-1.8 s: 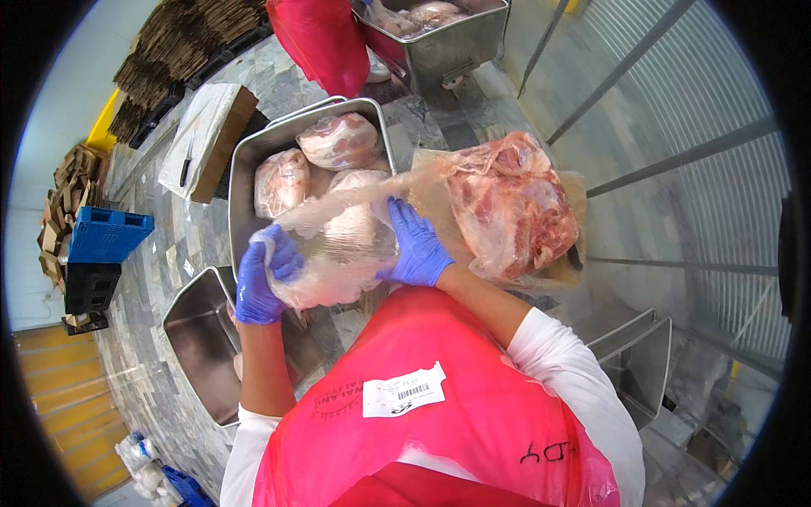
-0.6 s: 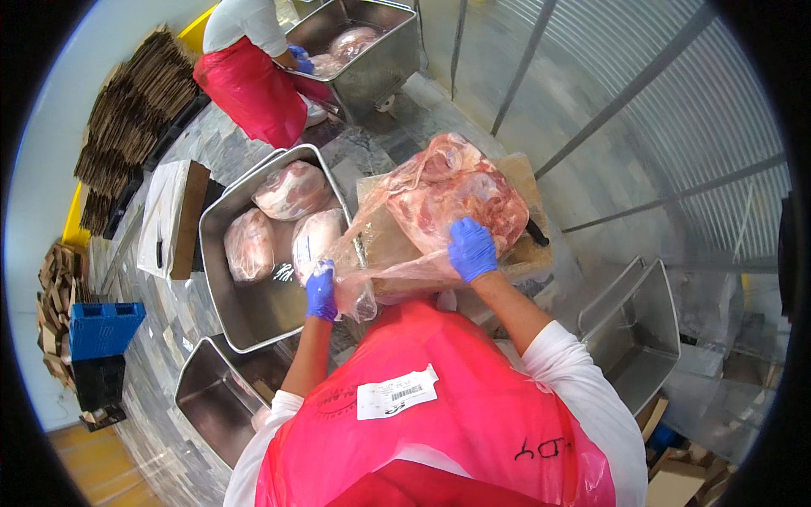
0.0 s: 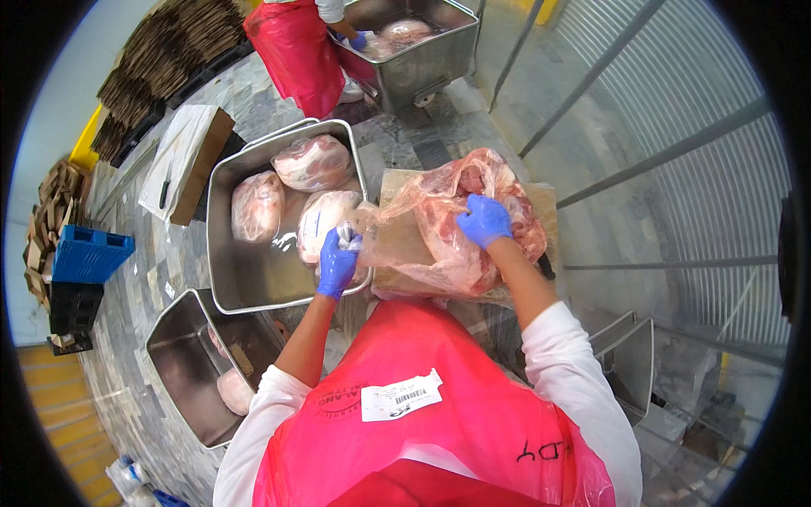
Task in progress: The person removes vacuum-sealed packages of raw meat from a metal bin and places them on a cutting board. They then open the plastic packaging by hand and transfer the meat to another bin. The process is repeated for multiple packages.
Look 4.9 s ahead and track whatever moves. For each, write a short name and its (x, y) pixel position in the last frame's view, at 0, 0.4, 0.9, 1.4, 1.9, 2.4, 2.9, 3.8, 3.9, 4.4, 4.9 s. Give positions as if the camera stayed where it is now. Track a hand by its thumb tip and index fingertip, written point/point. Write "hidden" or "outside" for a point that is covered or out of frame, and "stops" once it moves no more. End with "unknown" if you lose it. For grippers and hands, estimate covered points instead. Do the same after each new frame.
large cut of raw meat: (482, 218) (484, 218) (469, 220) (478, 224) (475, 224) (477, 226) (478, 226) (459, 246) (450, 254) (471, 249) (509, 221)
clear plastic meat bag: (399, 241) (428, 226) (433, 249) (447, 273) (444, 277) (446, 279) (449, 280) (436, 308) (427, 314) (437, 272) (518, 212)
left hand: (357, 238)/(352, 235) (414, 211)/(411, 190) (388, 213)/(386, 213) (402, 233)/(404, 235) (394, 240)/(395, 241) (397, 245)/(403, 238) (400, 245)/(407, 243) (389, 304)/(395, 300) (380, 305)/(387, 298) (414, 236)/(426, 235) (514, 153)/(529, 157)
right hand: (466, 214)/(473, 210) (473, 240)/(477, 231) (500, 287)/(507, 287) (519, 300)/(537, 294) (530, 277)/(538, 281) (532, 283)/(540, 271) (550, 262)/(555, 265) (520, 282)/(506, 287) (509, 300)/(497, 312) (470, 290)/(512, 252) (536, 211)/(541, 195)

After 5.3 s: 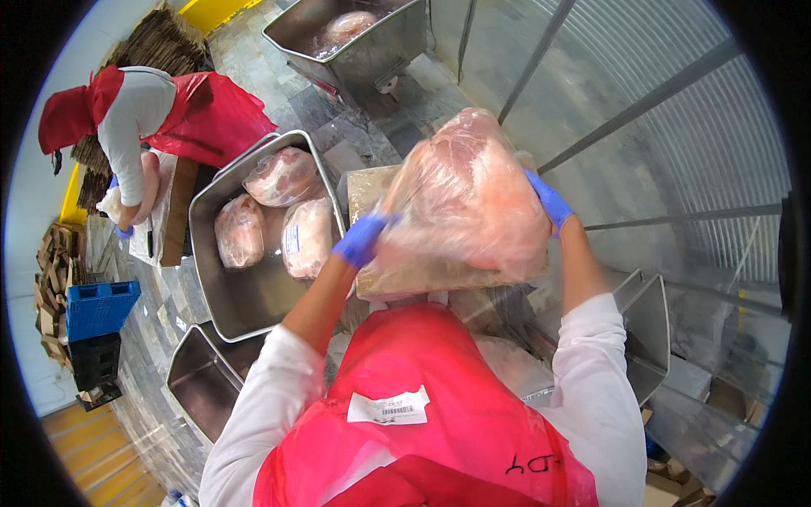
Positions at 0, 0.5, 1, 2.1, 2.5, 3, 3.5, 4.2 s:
large cut of raw meat: (471, 196) (424, 232) (422, 233) (425, 237) (422, 241) (429, 248) (423, 224) (452, 237)
clear plastic meat bag: (437, 222) (374, 268) (389, 260) (390, 262) (388, 263) (401, 270) (392, 250) (424, 214)
left hand: (395, 218)/(397, 211) (315, 283)/(319, 274) (356, 234)/(359, 228) (357, 240)/(364, 241) (353, 243)/(358, 246) (368, 268)/(383, 272) (394, 243)/(391, 253) (380, 167)/(388, 172)
right hand: (527, 171)/(510, 177) (479, 234)/(477, 224) (449, 197)/(466, 174) (482, 191)/(480, 195) (481, 201)/(487, 205) (488, 237)/(468, 243) (474, 228)/(445, 231) (494, 255)/(501, 254)

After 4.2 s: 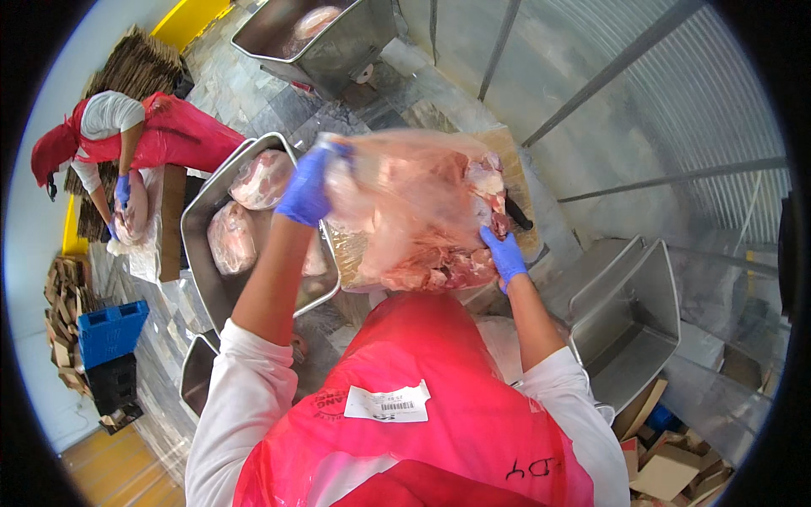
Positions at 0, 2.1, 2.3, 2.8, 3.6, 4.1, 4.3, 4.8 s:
large cut of raw meat: (437, 218) (404, 213) (401, 209) stops
clear plastic meat bag: (393, 196) (236, 240) (214, 269) (223, 318) (252, 301) (339, 274) (333, 273) (348, 265)
left hand: (342, 154)/(351, 158) (180, 270)/(169, 250) (161, 306)/(150, 293) (177, 350)/(165, 337) (204, 328)/(197, 318) (348, 275)/(345, 257) (351, 255)/(353, 241) (343, 248)/(355, 237)
right hand: (480, 233)/(490, 232) (375, 233)/(378, 186) (364, 239)/(359, 189) (334, 248)/(338, 243) (356, 225)/(352, 233) (319, 246)/(330, 251) (324, 264)/(330, 253) (372, 263)/(363, 221)

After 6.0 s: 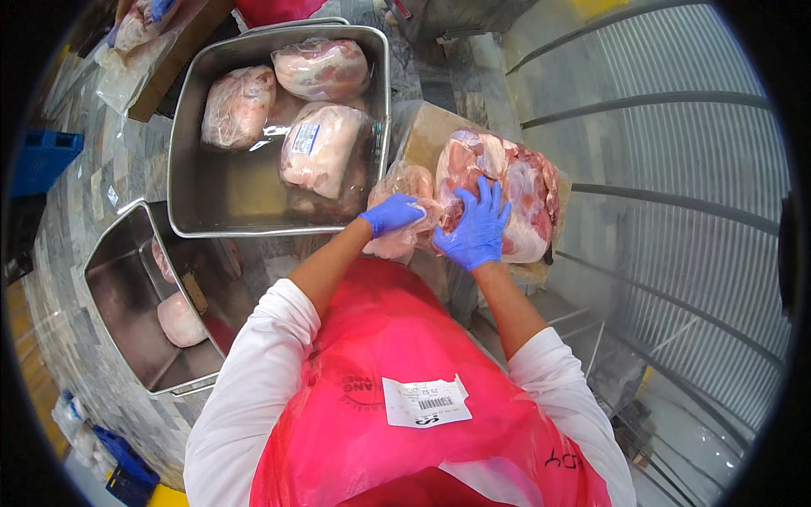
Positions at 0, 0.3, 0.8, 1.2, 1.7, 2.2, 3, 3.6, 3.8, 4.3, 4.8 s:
clear plastic meat bag: (400, 209) (395, 210) (395, 214) (400, 217) (398, 223) (401, 225) (400, 225) (398, 226) (406, 234) stops
left hand: (421, 213)/(426, 214) (430, 225)/(423, 225) (431, 245)/(423, 240) (434, 240)/(427, 238) (430, 233)/(425, 235) (433, 239)/(425, 240) (426, 238)/(420, 237) (433, 238)/(424, 236) (435, 253)/(424, 262) (429, 248)/(422, 252) (427, 257)/(423, 260)
right hand: (443, 230)/(460, 191) (446, 235)/(461, 194) (446, 245)/(459, 202) (449, 243)/(464, 202) (448, 243)/(462, 205) (452, 245)/(465, 209) stops

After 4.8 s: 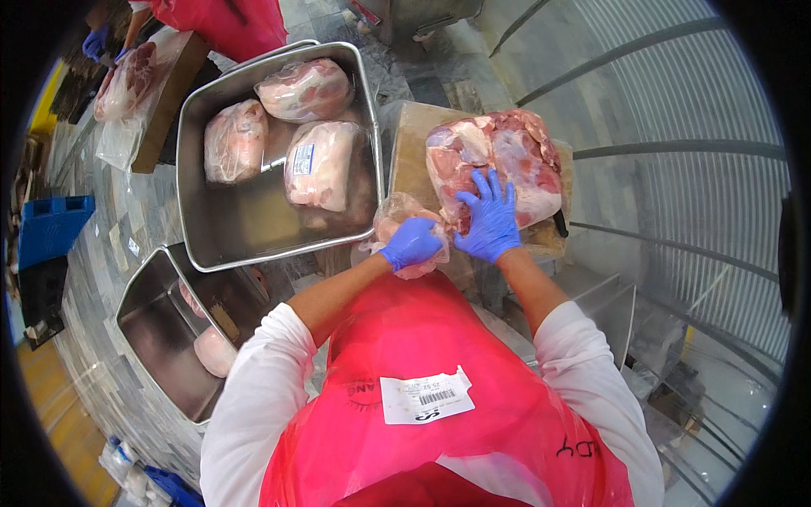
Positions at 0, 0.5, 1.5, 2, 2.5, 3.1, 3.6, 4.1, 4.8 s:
clear plastic meat bag: (408, 231) (404, 226) (398, 224) (400, 225) (404, 235) (407, 232) (406, 238) (396, 252) (397, 227)
left hand: (435, 246)/(433, 250) (436, 236)/(431, 242) (436, 227)/(432, 226) (432, 234)/(426, 233) (426, 257)/(422, 257) (425, 242)/(420, 242) (431, 244)/(430, 247) (397, 235)/(398, 241) (398, 208)/(411, 172)
right hand: (458, 229)/(461, 192) (458, 231)/(461, 192) (461, 234)/(460, 196) (460, 237)/(459, 200) (465, 239)/(461, 202) (462, 237)/(460, 200) (465, 230)/(466, 199) (442, 225)/(433, 218) (439, 241)/(440, 242)

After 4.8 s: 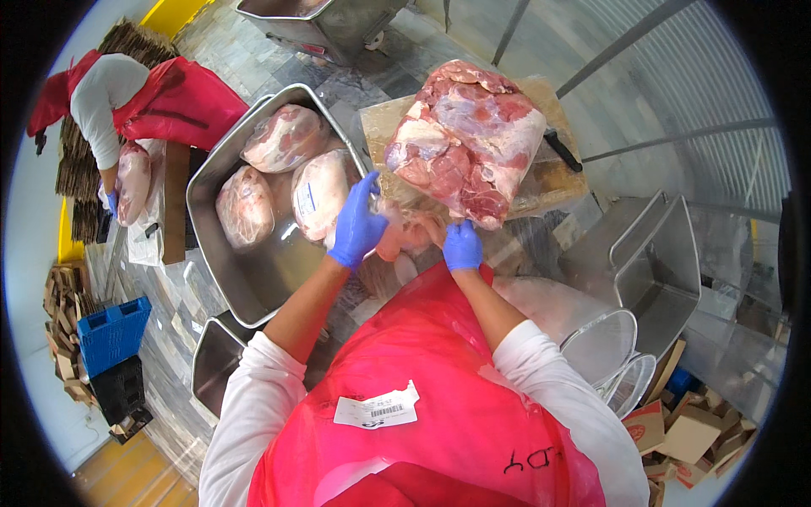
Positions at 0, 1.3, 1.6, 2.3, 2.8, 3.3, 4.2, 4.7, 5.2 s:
clear plastic meat bag: (405, 228) (400, 206) (398, 202) (405, 200) (404, 202) (404, 204) (390, 213) (388, 206) (402, 219)
left hand: (381, 211)/(377, 173) (454, 193)/(459, 154) (454, 185)/(457, 153) (457, 186)/(461, 156) (454, 187)/(454, 158) (446, 183)/(449, 153) (437, 192)/(439, 148) (438, 187)/(441, 146) (434, 217)/(436, 213)
right hand: (451, 227)/(454, 228) (484, 217)/(475, 216) (476, 208)/(474, 214) (475, 216)/(476, 217) (468, 223)/(471, 219) (478, 230)/(481, 227) (464, 232)/(466, 232) (462, 227)/(465, 229) (440, 239)/(440, 229)

